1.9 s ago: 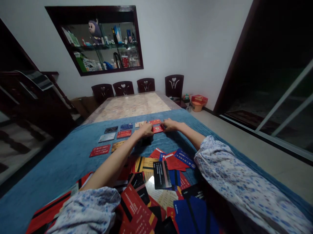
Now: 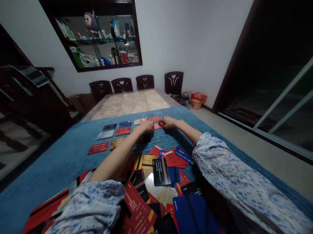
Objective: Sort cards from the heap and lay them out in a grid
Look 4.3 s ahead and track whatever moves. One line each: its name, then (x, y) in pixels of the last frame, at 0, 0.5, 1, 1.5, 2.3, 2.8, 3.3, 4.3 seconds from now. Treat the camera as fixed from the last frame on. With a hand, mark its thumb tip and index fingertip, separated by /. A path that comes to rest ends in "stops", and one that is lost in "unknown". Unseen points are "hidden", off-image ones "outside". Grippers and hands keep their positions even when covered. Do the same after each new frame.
blue card with white lettering: (184, 155) (184, 155) (184, 155) (184, 155) (181, 153) (174, 152) stops
left hand: (152, 131)/(153, 129) (154, 133)/(156, 129) (164, 146)/(167, 142) (178, 164)/(179, 162) (181, 159)/(175, 159) (171, 154)/(169, 152) (181, 159)/(172, 156) (173, 164)/(168, 158)
right hand: (162, 126)/(159, 125) (168, 128)/(163, 125) (176, 138)/(172, 138) (183, 147)/(175, 147) (189, 150)/(175, 147) (182, 152)/(174, 149) (181, 154)/(178, 151) (183, 161)/(176, 149)

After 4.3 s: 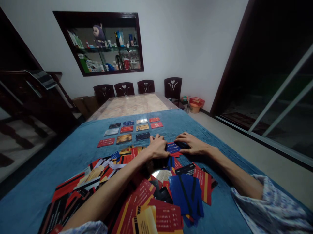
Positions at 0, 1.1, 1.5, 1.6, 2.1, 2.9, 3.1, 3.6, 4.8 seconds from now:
blue card with white lettering: (173, 148) (173, 148) (174, 147) (174, 147) (171, 146) (153, 139) (146, 135) (132, 128) (127, 124)
left hand: (170, 154)/(166, 151) (168, 154)/(167, 147) (171, 154)/(167, 149) (171, 154)/(167, 149) (167, 152)/(164, 146) (148, 144)/(148, 139) (139, 141)/(142, 136) (126, 133)/(129, 129) (123, 128)/(126, 126)
right hand: (178, 152)/(173, 144) (179, 152)/(174, 145) (178, 151)/(175, 144) (178, 152)/(174, 144) (176, 151)/(172, 143) (160, 144)/(156, 136) (154, 139)/(150, 132) (140, 131)/(138, 126) (133, 126)/(132, 123)

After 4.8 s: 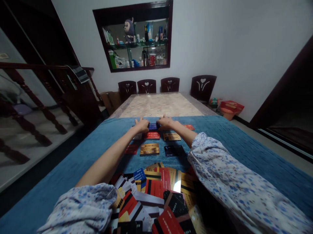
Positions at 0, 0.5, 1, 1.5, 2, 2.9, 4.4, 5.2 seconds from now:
red card with gold emblem: (229, 188) (229, 188) (229, 188) (229, 188) (229, 188) (229, 188) (226, 173) (221, 164)
left hand: (147, 131)/(149, 128) (146, 132)/(149, 129) (146, 131)/(150, 129) (148, 128)/(152, 125) (157, 135)/(159, 136) (195, 167)/(196, 168) (218, 172)/(216, 175) (205, 165)/(210, 172)
right hand: (158, 130)/(157, 125) (159, 131)/(157, 127) (159, 130)/(158, 126) (161, 129)/(159, 126) (173, 131)/(172, 132) (213, 159)/(211, 161) (232, 172)/(223, 170) (233, 167)/(228, 167)

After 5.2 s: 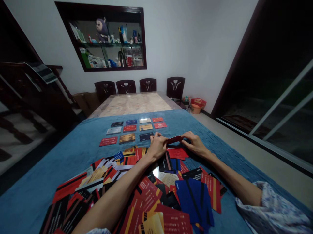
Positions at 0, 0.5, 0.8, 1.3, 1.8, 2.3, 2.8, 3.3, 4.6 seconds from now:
red card with gold emblem: (174, 139) (176, 136) (176, 141) (172, 142) (172, 140) (171, 140) (171, 138) (170, 134) (161, 124)
left hand: (166, 142)/(169, 146) (166, 142)/(170, 142) (169, 142)/(172, 138) (166, 142)/(169, 143) (163, 143)/(169, 139) (162, 143)/(167, 137) (163, 143)/(166, 136) (162, 140)/(165, 132) (157, 128)/(156, 126)
right hand: (181, 140)/(179, 141) (182, 134)/(179, 133) (178, 138)/(173, 137) (177, 139)/(173, 139) (179, 142)/(175, 137) (178, 143)/(173, 136) (177, 141)/(173, 133) (175, 139)/(172, 130) (167, 127)/(163, 123)

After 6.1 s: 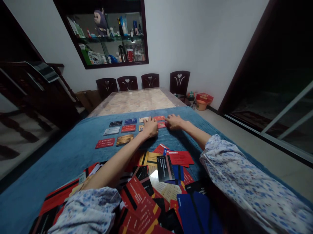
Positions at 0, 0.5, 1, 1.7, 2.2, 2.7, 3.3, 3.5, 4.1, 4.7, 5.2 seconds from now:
black card with white text: (165, 168) (165, 168) (165, 168) (168, 168) (166, 163) (163, 158) (163, 155) (163, 155) (162, 153) stops
left hand: (156, 130)/(157, 127) (156, 140)/(155, 138) (155, 149)/(155, 148) (173, 177)/(164, 169) (166, 173)/(160, 167) (162, 171)/(158, 171) (157, 162)/(157, 162) (154, 157)/(156, 158) (150, 156)/(158, 150) (148, 154)/(154, 149) (147, 154)/(154, 148)
right hand: (169, 127)/(165, 123) (172, 132)/(166, 131) (172, 146)/(165, 145) (172, 163)/(161, 163) (167, 165)/(162, 162) (166, 164)/(162, 160) (166, 154)/(163, 155) (167, 152)/(163, 152) (169, 151)/(163, 148) (169, 152)/(162, 146) (168, 155)/(161, 144)

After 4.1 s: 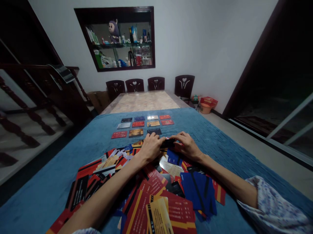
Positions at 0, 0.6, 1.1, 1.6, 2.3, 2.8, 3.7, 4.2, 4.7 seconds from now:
black card with white text: (168, 143) (168, 142) (167, 142) (168, 140) (168, 139) (166, 137) (147, 132) (135, 124) (129, 119)
left hand: (158, 145)/(165, 141) (156, 144)/(161, 140) (155, 144)/(161, 139) (159, 146)/(162, 138) (157, 144)/(161, 137) (157, 143)/(158, 137) (139, 136)/(143, 130) (127, 130)/(131, 125) (121, 123)/(126, 120)
right hand: (174, 142)/(169, 139) (174, 144)/(168, 138) (173, 145)/(167, 136) (173, 145)/(169, 134) (173, 144)/(170, 134) (170, 143)/(167, 133) (152, 136)/(149, 128) (139, 129)/(139, 123) (133, 123)/(134, 119)

